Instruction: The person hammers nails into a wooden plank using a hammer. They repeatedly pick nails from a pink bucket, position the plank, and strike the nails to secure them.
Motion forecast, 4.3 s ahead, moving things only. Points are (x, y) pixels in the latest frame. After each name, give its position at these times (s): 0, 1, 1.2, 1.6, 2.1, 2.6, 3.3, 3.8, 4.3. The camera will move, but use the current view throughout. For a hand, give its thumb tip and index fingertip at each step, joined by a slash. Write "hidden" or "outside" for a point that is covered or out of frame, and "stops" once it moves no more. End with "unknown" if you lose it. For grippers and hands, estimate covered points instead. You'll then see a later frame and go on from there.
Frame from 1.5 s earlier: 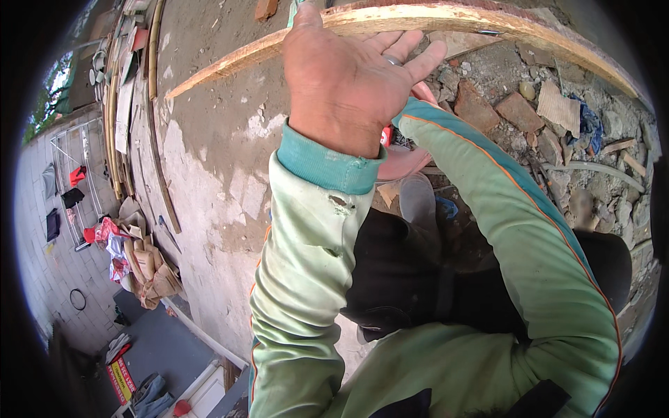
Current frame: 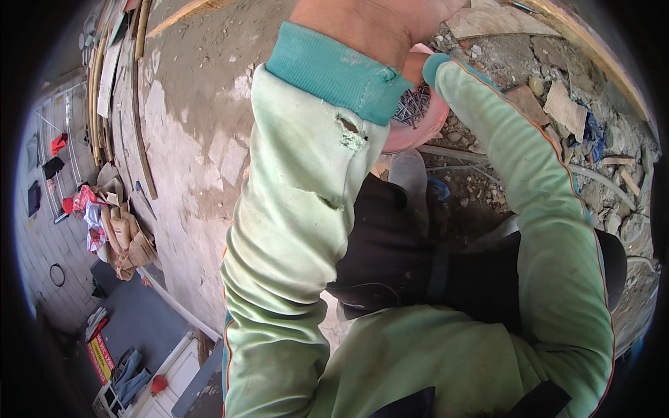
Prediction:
long wooden plank: (559, 19) (572, 49) (568, 45) (566, 39) (554, 39) (564, 40) hidden hidden hidden
wooden-handled hammer: hidden (577, 262) (577, 262) hidden hidden hidden (589, 250) (612, 248) (638, 228)
steel nail: hidden hidden (634, 155) hidden (644, 129) (637, 162) (615, 158) (642, 134) (645, 134)
left hand: (465, 15)/outside outside outside outside outside outside (624, 150)/(619, 152) unknown
right hand: (388, 87)/(388, 89) (588, 143)/(581, 137) (634, 160)/(629, 156) unknown

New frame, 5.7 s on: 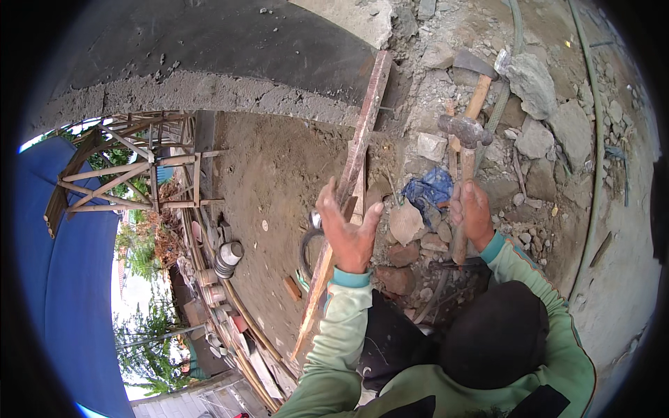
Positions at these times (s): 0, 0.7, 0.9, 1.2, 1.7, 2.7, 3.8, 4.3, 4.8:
long wooden plank: (344, 199) (342, 224) (341, 233) (341, 223) (343, 224) (343, 225) (350, 217) (346, 223) (346, 224)
wooden-handled hammer: (465, 178) (560, 178) hidden (532, 232) (475, 220) (490, 247) (435, 188) (428, 189) (401, 183)
left hand: (374, 203)/(336, 180) (341, 269)/(326, 262) (341, 270)/(325, 259) (342, 267)/(325, 252) (342, 267)/(327, 256) stops
right hand: (467, 182)/(456, 197) (550, 197)/(547, 193) unknown

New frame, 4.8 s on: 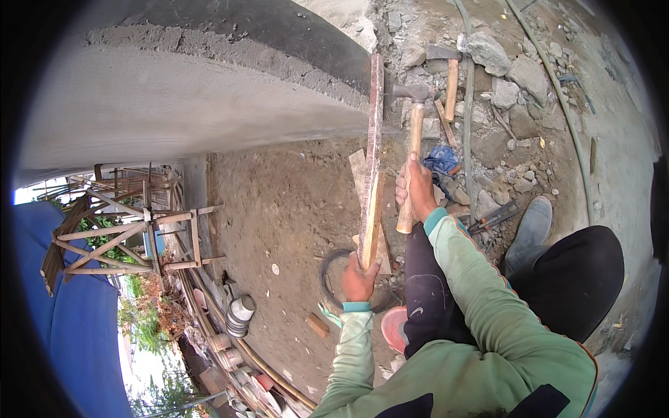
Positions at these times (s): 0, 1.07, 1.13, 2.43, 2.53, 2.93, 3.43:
wooden-handled hammer: (414, 152) (466, 144) (478, 151) (433, 147) (476, 153) (474, 145) (469, 153)
right hand: (428, 155)/(416, 168) (451, 153)/(433, 166) (476, 155)/(448, 161) (433, 158)/(420, 174) (473, 160)/(443, 164) (478, 147)/(451, 155) (471, 155)/(444, 161)

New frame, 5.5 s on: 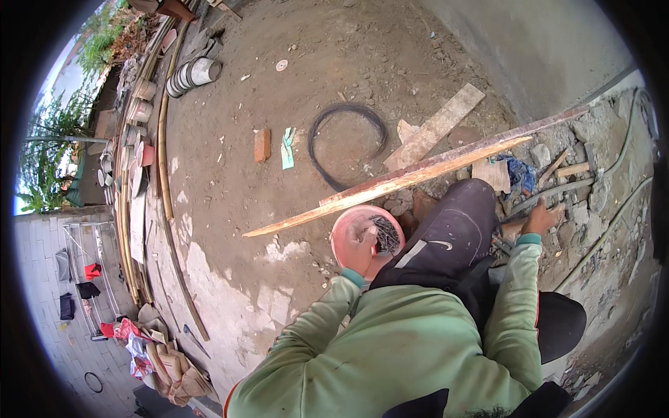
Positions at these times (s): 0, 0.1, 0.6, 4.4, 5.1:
coil of black wire: (347, 144) (347, 144) (350, 146) (155, 385) (142, 370)
left hand: (382, 234)/(376, 225) (370, 225)/(363, 216) (359, 183)/(354, 182) (180, 406)/(186, 404) (142, 377)/(154, 383)
right hand: (541, 199)/(557, 206) (550, 192)/(566, 196) (625, 248)/(630, 232) outside unknown

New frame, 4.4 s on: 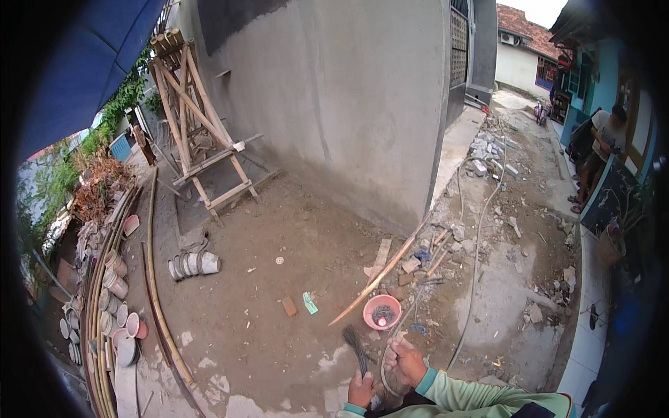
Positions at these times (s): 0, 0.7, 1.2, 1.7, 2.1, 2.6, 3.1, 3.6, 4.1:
coil of black wire: (356, 350) (333, 345) (324, 348) (352, 356) (362, 355) (379, 382) (454, 312) (460, 308) (460, 308)
thin strand of wire: hidden hidden (347, 359) (365, 366) (435, 310) (581, 241) (516, 294) (445, 332) (395, 350)
left hand: (371, 373)/(371, 377) (340, 362)/(345, 370) (334, 373)/(343, 379) (362, 386)/(369, 392) (373, 387)/(375, 389) (386, 389)/(380, 388) (480, 322)/(473, 312) (430, 309)/(441, 310) (392, 356)/(397, 366)
right hand: (397, 339)/(393, 339) (520, 229)/(517, 224) (365, 360)/(359, 359) (369, 360)/(369, 365) (456, 291)/(449, 289) (590, 238)/(585, 235) (546, 321)/(542, 322) (451, 349)/(451, 346) (408, 350)/(399, 338)

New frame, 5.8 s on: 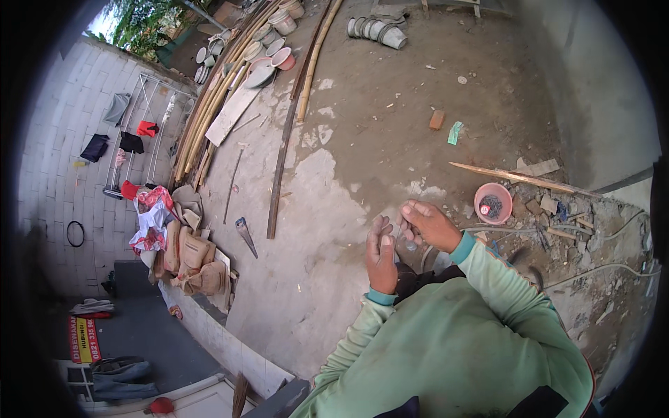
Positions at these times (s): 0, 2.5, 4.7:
thin strand of wire: (397, 222) (393, 217) (403, 168)
left hand: (389, 235)/(389, 220) (382, 225)/(386, 219) (381, 144)/(398, 143)
right hand: (406, 207)/(401, 223) (401, 221)/(394, 194) (421, 255)/(414, 246)

